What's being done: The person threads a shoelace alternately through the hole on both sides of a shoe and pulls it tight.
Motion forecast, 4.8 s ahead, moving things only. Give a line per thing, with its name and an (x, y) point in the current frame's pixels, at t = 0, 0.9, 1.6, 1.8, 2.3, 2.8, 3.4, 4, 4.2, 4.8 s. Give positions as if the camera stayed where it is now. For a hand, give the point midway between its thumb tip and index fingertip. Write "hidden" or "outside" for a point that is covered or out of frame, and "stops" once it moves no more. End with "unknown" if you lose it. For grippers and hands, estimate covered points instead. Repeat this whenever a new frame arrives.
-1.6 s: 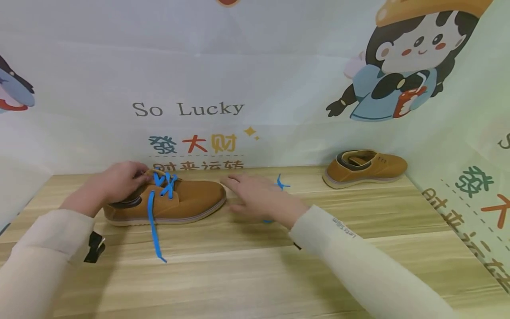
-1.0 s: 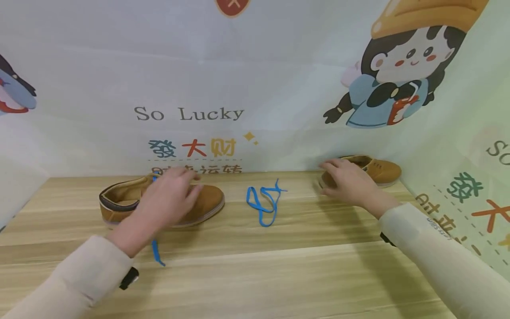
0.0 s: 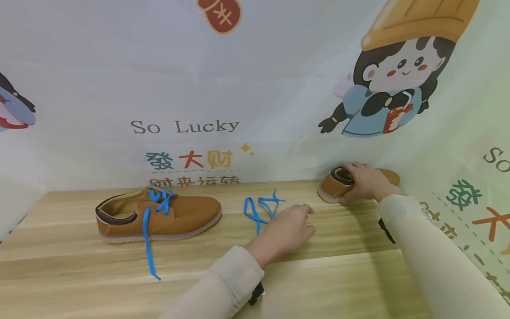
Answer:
brown leather shoe: (359, 184) (345, 211) (332, 233) (323, 239) (279, 262) (245, 274) stops
left hand: (302, 215) (314, 204) (298, 233) (289, 241) (246, 263) (197, 275) (240, 254) (250, 261) stops
right hand: (327, 181) (313, 210) (305, 226) (303, 232) (282, 252) (256, 260) (272, 196) (268, 196) (267, 196) (264, 190)

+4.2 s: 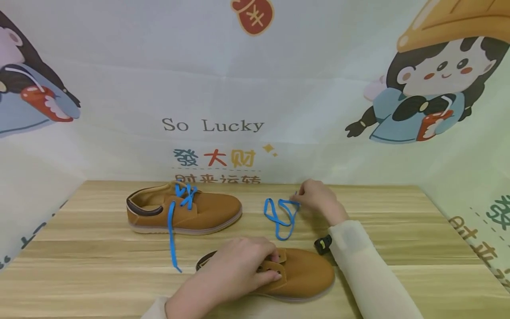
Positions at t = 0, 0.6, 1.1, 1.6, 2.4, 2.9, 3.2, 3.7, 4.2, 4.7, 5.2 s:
blue shoelace: (281, 216) (282, 215) (283, 211) (289, 205) (313, 245) (310, 251) (311, 254) (312, 256) (312, 257) stops
left hand: (269, 263) (268, 262) (270, 260) (270, 263) (270, 262) (270, 253) (267, 253) (259, 262) (258, 267) (267, 270) (271, 269)
right hand: (287, 198) (284, 192) (283, 177) (296, 172) (350, 219) (291, 279) (278, 286) (276, 290) (275, 286) (272, 281) (271, 282)

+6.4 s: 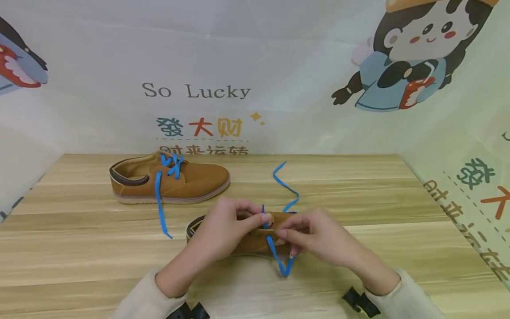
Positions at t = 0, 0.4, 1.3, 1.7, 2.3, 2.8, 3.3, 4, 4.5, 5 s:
blue shoelace: (277, 248) (270, 237) (276, 232) (278, 231) (278, 231) (279, 230) (279, 230) (279, 225) stops
left hand: (262, 214) (236, 182) unknown
right hand: (270, 231) (273, 210) (263, 212) (263, 209) (263, 203) (262, 202) (263, 201) (264, 193) (258, 199) (257, 198)

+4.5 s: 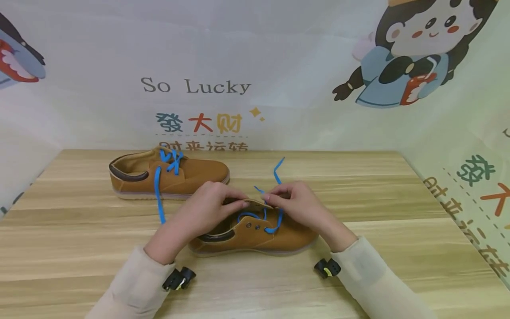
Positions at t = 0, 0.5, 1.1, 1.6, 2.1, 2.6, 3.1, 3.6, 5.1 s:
blue shoelace: (279, 222) (278, 222) (279, 204) (270, 185) (271, 179) (267, 185) (270, 198) (273, 213) (271, 215)
left hand: (244, 201) (244, 201) (244, 201) (243, 201) (244, 202) (246, 207) (247, 202) (245, 202) (246, 221)
right hand: (258, 196) (256, 194) (265, 144) (273, 102) (278, 84) (273, 120) (272, 174) (269, 202) (254, 236)

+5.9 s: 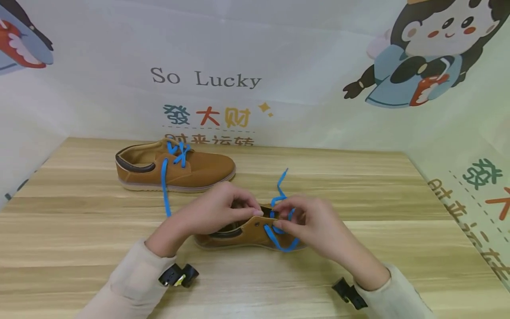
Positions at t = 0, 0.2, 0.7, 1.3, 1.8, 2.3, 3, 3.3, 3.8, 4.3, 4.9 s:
blue shoelace: (277, 225) (276, 224) (275, 221) (262, 215) (255, 211) stops
left hand: (254, 211) (254, 207) (262, 209) (246, 179) (216, 151) (216, 153) (217, 155) (218, 155) (213, 152) (216, 155) (198, 141)
right hand: (268, 216) (267, 220) (268, 221) (268, 220) (268, 219) (279, 220) (279, 217) (277, 217) (281, 210) (271, 207) (276, 217)

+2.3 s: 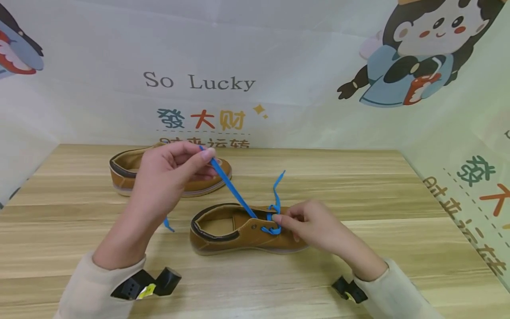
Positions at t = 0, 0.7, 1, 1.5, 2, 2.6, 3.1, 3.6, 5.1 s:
blue shoelace: (251, 213) (252, 214) (252, 214) (252, 214) (251, 214) (249, 212) (243, 210) (240, 217) (273, 220)
left hand: (211, 157) (212, 158) (213, 159) (208, 155) (210, 158) (192, 145) (166, 132) (187, 155) (238, 204)
right hand: (276, 222) (276, 219) (274, 219) (278, 212) (268, 209) (273, 219) (275, 223) (276, 205) (275, 199)

